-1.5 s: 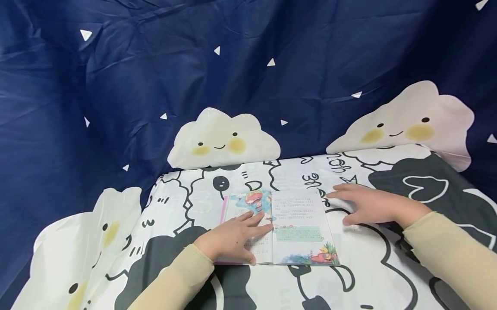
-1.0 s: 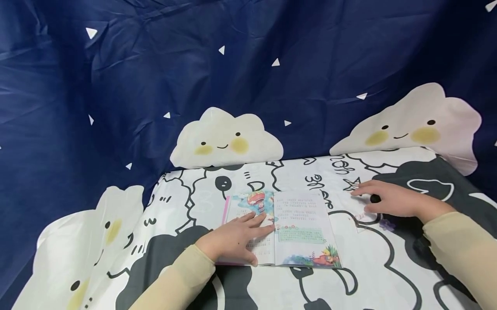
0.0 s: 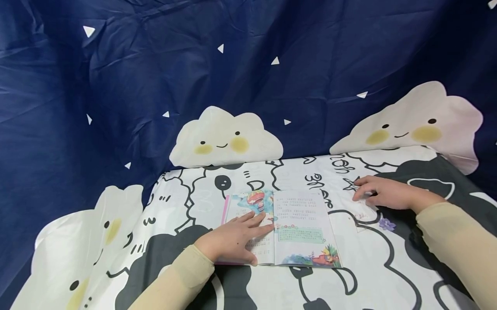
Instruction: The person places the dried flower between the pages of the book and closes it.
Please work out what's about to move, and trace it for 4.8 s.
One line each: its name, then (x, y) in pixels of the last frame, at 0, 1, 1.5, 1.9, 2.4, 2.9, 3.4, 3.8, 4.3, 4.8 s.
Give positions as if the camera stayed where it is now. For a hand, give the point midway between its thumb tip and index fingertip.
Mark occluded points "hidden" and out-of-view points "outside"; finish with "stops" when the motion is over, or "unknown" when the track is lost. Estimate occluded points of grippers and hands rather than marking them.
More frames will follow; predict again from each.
pale pink dried flower: (363, 207) (363, 207) (363, 207) (366, 205) (353, 208) (323, 217) (304, 220) stops
right hand: (365, 201) (377, 209) (381, 209) (381, 207) (363, 204) (333, 208) (315, 212) stops

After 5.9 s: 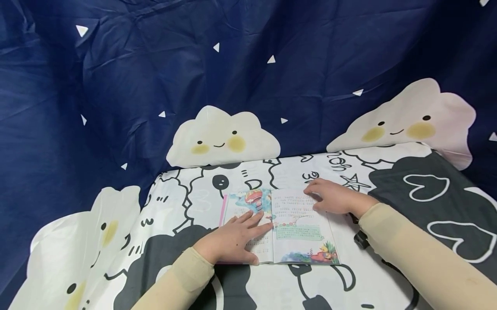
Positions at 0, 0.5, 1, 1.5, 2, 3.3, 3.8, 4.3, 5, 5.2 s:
right hand: (314, 199) (318, 197) (319, 197) (318, 197) (319, 195) (312, 213) unknown

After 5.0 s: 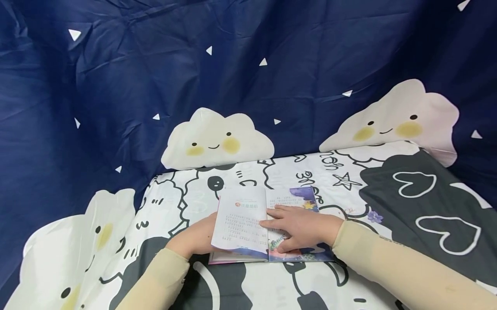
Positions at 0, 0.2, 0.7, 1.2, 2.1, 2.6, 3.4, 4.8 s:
left hand: (247, 234) (237, 227) (226, 209) (265, 232) (270, 236) (267, 241) (267, 241) unknown

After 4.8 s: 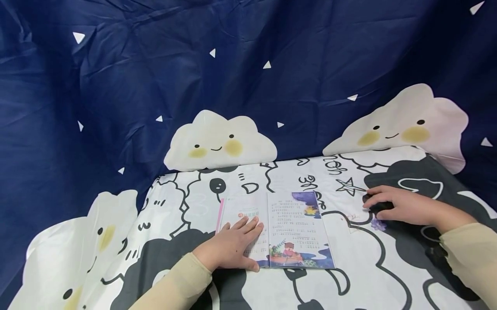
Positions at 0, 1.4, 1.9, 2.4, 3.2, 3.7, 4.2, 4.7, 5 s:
purple dried flower: (378, 225) (379, 226) (378, 225) (359, 220) (316, 219) (300, 221) stops
right hand: (374, 212) (381, 221) (381, 219) (362, 213) (320, 211) (307, 215) (302, 214) (300, 212) (305, 208)

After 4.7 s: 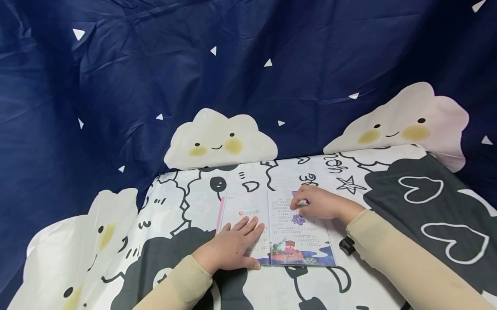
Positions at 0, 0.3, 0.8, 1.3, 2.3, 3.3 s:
right hand: (301, 211) (306, 206) (315, 199) stops

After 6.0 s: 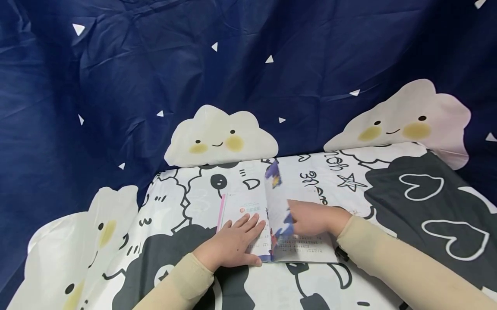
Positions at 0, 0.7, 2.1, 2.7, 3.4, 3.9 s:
left hand: (270, 241) (271, 250) (242, 218) unknown
right hand: (280, 222) (275, 225) (274, 233) (277, 235) (312, 220) (347, 209)

